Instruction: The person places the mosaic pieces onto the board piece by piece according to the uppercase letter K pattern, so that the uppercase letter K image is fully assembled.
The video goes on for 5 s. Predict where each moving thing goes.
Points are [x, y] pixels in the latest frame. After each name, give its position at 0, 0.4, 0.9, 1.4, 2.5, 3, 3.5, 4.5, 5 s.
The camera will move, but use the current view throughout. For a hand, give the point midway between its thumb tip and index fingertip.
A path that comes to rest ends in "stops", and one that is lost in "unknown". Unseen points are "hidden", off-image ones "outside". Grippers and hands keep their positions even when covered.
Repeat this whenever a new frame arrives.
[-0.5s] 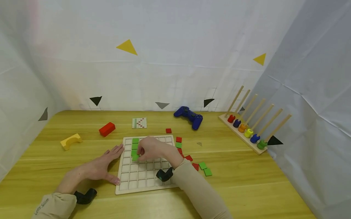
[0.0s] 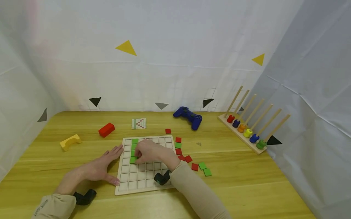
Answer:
right hand: [139, 161] [139, 161] [139, 160] [138, 161] [145, 154] [165, 144] [181, 139] [182, 145] [182, 146]

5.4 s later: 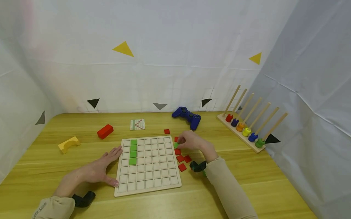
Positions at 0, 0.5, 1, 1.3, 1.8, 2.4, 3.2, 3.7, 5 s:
green square mosaic tile: [176, 145] [178, 145] [178, 145] [177, 143] [174, 142] [160, 148] [140, 156] [133, 165] [132, 168]
right hand: [181, 147] [183, 147] [183, 146] [182, 144] [178, 144] [164, 151] [144, 159] [138, 166] [135, 170]

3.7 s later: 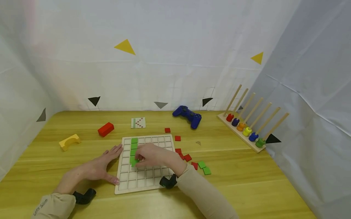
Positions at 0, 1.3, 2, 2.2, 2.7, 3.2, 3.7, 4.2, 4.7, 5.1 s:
right hand: [139, 165] [136, 168] [136, 168] [136, 169] [140, 163] [180, 153] [204, 156] [204, 163] [205, 165] [205, 160]

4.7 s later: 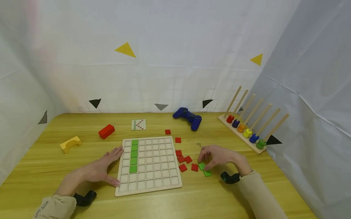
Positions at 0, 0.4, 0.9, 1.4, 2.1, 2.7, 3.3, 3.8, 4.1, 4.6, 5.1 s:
green square mosaic tile: [202, 166] [201, 161] [201, 160] [200, 158] [199, 154] [157, 156] [133, 176] stops
right hand: [205, 166] [206, 161] [206, 160] [206, 159] [203, 154] [163, 159] [139, 176] [137, 179] stops

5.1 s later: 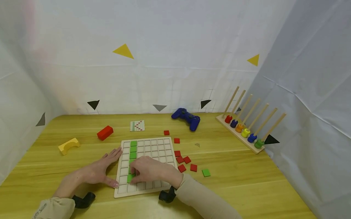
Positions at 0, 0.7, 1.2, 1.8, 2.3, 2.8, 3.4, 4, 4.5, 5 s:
green square mosaic tile: [206, 173] [206, 173] [206, 173] [206, 173] [206, 173] [206, 173] [206, 171] [205, 165] stops
right hand: [135, 180] [136, 179] [137, 178] [162, 165] [190, 159] [208, 162] [209, 170] [209, 165] stops

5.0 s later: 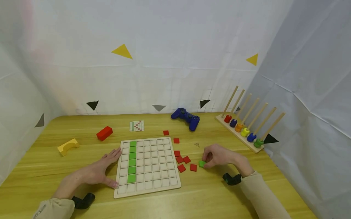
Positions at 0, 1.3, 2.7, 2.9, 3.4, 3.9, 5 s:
green square mosaic tile: [202, 164] [173, 160] [132, 184] [131, 187] stops
right hand: [207, 164] [179, 162] [138, 185] [137, 187] stops

